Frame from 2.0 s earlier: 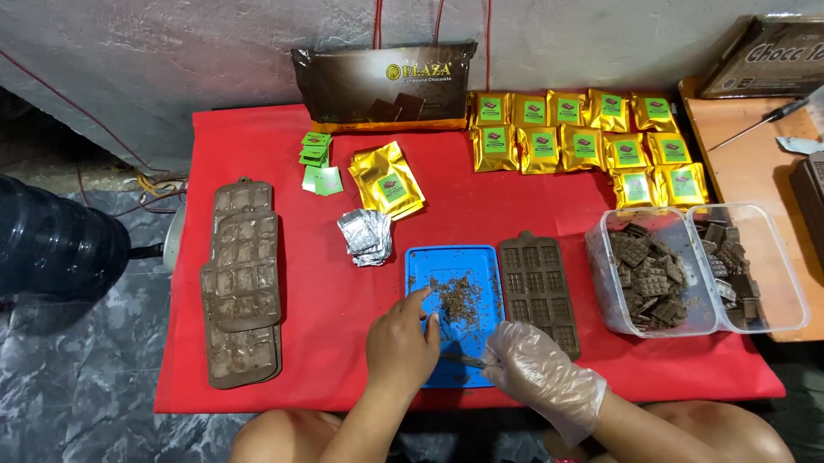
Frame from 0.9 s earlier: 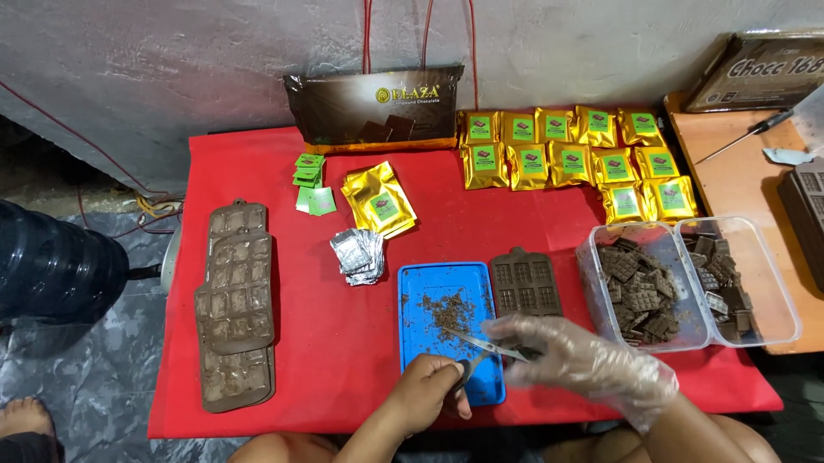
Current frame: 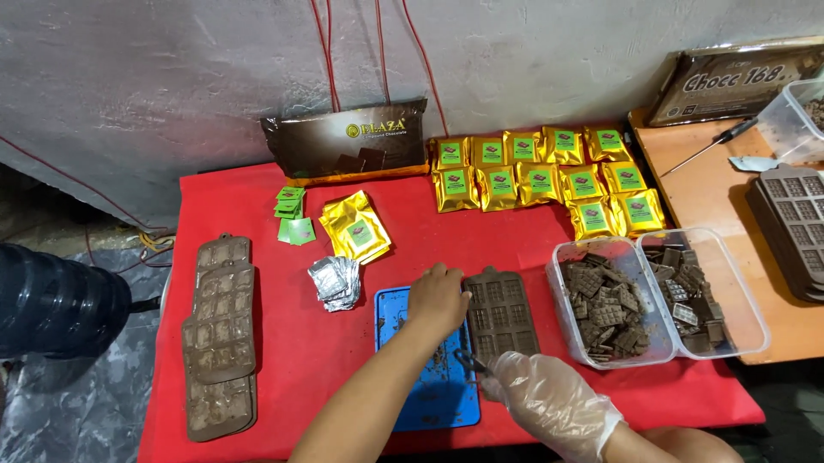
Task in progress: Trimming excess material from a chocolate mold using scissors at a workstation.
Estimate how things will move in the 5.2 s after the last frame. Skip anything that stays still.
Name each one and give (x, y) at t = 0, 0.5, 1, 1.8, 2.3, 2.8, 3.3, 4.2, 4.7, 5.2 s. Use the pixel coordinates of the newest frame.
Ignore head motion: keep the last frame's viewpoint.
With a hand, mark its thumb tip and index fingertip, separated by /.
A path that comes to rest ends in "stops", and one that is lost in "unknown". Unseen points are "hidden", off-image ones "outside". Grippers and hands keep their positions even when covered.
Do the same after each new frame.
black-handled scissors: (471, 360) (481, 361) (488, 372) (486, 335) (449, 328) (452, 335) (451, 336) (449, 340) (439, 347) (446, 343)
brown silicone chocolate mold: (502, 327) (508, 333) (510, 336) (415, 354) (408, 366) (415, 369) (419, 372) (423, 383) (423, 385) (420, 375)
left hand: (468, 293)/(458, 280) (479, 298)/(467, 285) (491, 297)/(482, 296) (390, 331)/(428, 318) (391, 353)/(421, 327) (397, 357)/(423, 330) (399, 361)/(417, 325) (399, 362)/(413, 324) (405, 362)/(418, 326) (392, 355)/(416, 333)
right hand: (481, 382)/(502, 389) (508, 370)/(516, 398) (521, 379)/(523, 391) (477, 346)/(471, 340) (446, 338)/(452, 318) (447, 346)/(456, 327) (446, 349)/(453, 332) (447, 348)/(450, 329) (446, 359)/(440, 336) (448, 355)/(450, 332)

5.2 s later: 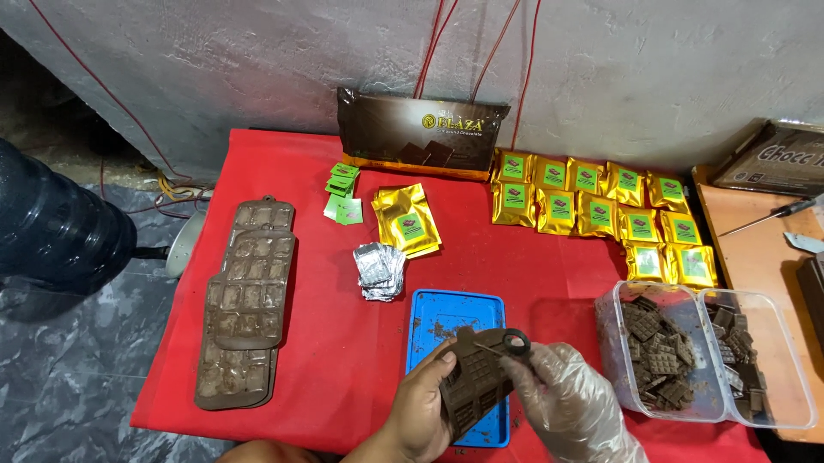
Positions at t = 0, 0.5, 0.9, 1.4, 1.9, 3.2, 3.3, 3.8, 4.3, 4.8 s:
black-handled scissors: (514, 352) (530, 347) (532, 344) (528, 349) (533, 350) (510, 347) (507, 353) (508, 350) (497, 365) (497, 364)
left hand: (453, 353)/(478, 336) (454, 355)/(481, 333) (450, 354)/(476, 332) (447, 349)/(480, 330) (452, 346)/(456, 341) (466, 363)/(489, 331) (468, 363)/(492, 329) (465, 362)/(490, 335) (460, 357)/(488, 330) (458, 352)/(488, 328)
right hand: (513, 366)/(521, 342) (522, 357)/(534, 339) (521, 356)/(536, 338) (521, 360)/(531, 344) (532, 367)/(540, 339) (515, 358)/(519, 343) (509, 363)/(506, 340) (514, 360)/(514, 344) (506, 377)/(506, 361) (512, 378)/(512, 362)

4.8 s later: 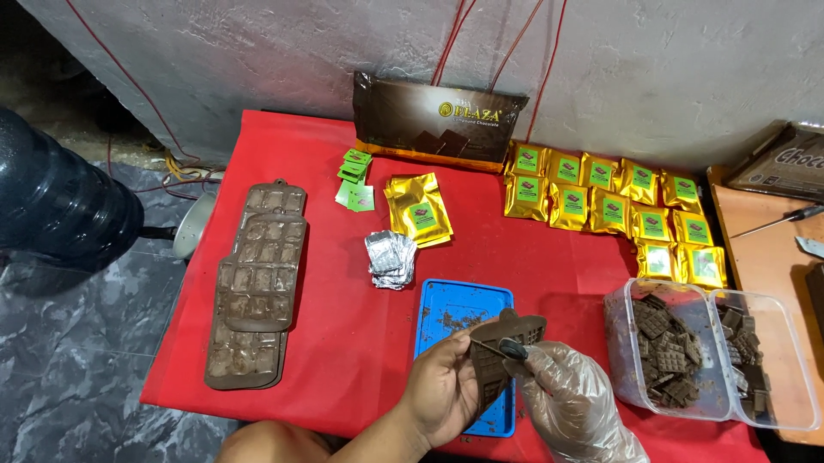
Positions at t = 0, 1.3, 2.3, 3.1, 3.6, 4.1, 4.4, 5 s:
black-handled scissors: (507, 354) (527, 346) (527, 346) (547, 346) (565, 338) stops
left hand: (469, 341)/(499, 318) (472, 351)/(484, 328) (493, 358)/(507, 303) (481, 348)/(498, 314) (473, 367)/(496, 350) stops
right hand: (521, 368)/(523, 353) (531, 357)/(530, 339) (534, 356)/(531, 336) (540, 345)/(528, 339) (560, 347)/(555, 328) (567, 351)/(565, 334) stops

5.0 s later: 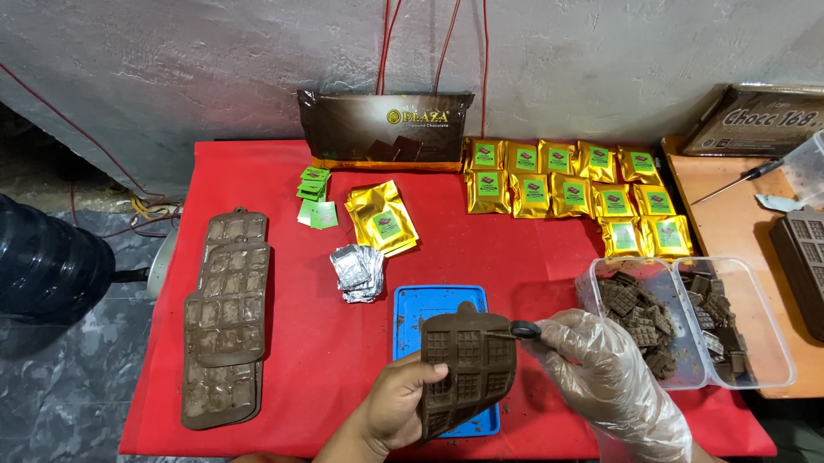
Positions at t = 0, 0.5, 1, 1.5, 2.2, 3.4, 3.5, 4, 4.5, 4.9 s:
black-handled scissors: (521, 334) (516, 349) (534, 333) (536, 340) (535, 337) (518, 348) (525, 338) (506, 343) (497, 350) (488, 355)
brown silicone chocolate mold: (466, 372) (463, 373) (459, 372) (457, 376) (456, 372) (454, 359) stops
left hand: (444, 369)/(468, 353) (442, 366)/(470, 348) (434, 369)/(465, 346) (430, 367)/(463, 345) (430, 365)/(461, 347) (437, 366)/(460, 338) (436, 363)/(458, 339) (423, 342)/(460, 326) (422, 344)/(462, 332) (425, 345)/(462, 333)
right hand: (530, 343)/(526, 327) (522, 361)/(521, 345) (540, 344)/(532, 320) (537, 351)/(531, 329) (541, 348)/(536, 324) (536, 353)/(514, 336) (532, 345)/(518, 324) (505, 353)/(505, 331) (499, 362)/(496, 339) (493, 366)/(494, 342)

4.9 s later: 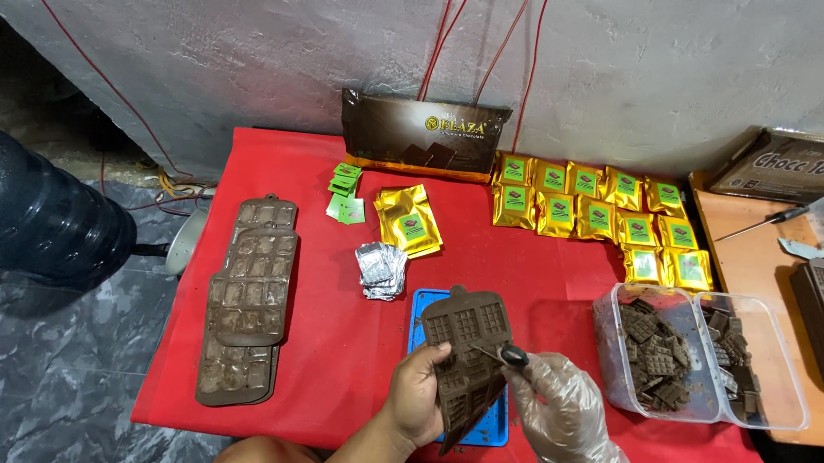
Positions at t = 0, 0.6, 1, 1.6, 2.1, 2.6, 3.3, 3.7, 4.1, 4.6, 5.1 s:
black-handled scissors: (510, 361) (509, 362) (517, 360) (530, 360) (547, 349) (509, 369) (521, 355) (513, 357) (499, 368) (513, 359) (524, 352)
brown silicone chocolate mold: (469, 361) (466, 362) (465, 361) (467, 359) (468, 361) (473, 366) (477, 359) (478, 357) (480, 360) (486, 365) (493, 370)
left hand: (447, 345)/(485, 338) (445, 347)/(483, 337) (444, 345)/(483, 339) (440, 343)/(479, 333) (439, 345)/(484, 334) (436, 348)/(485, 337) (446, 333)/(467, 320) (450, 334)/(471, 317) (451, 338)/(474, 322) (458, 339)/(488, 331) (466, 345)/(494, 341)
right hand: (513, 373)/(518, 349) (514, 373)/(516, 347) (516, 373)/(517, 347) (527, 370)/(528, 344) (540, 355)/(546, 336) (511, 379)/(511, 358) (523, 365)/(524, 344) (521, 369)/(522, 348) (512, 381)/(519, 365) (516, 370)/(523, 347) (523, 363)/(525, 341)

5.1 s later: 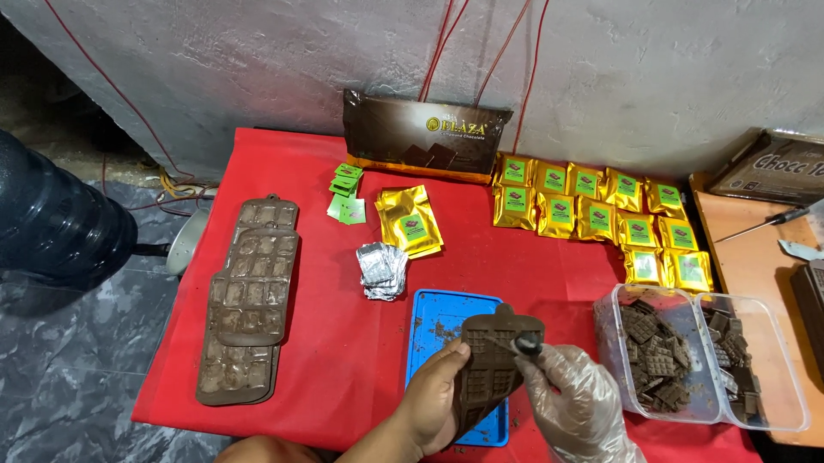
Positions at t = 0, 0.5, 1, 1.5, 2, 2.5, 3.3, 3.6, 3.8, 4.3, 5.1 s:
black-handled scissors: (524, 351) (501, 371) (497, 374) (505, 371) (525, 358) (513, 366) (508, 374) (510, 377) (506, 380) stops
left hand: (467, 344)/(494, 340) (457, 339)/(496, 334) (462, 341)/(502, 347) (450, 332)/(489, 331) (475, 347)/(496, 336) (462, 340)/(487, 337) (460, 336)/(482, 334) (457, 335)/(477, 329) stops
right hand: (524, 362)/(525, 340) (507, 382)/(504, 360) (512, 385)/(507, 367) (519, 384)/(516, 364) (525, 368)/(526, 343) (528, 377)/(526, 358) (519, 379)/(510, 367) (519, 377)/(510, 365) (527, 385)/(502, 366) stops

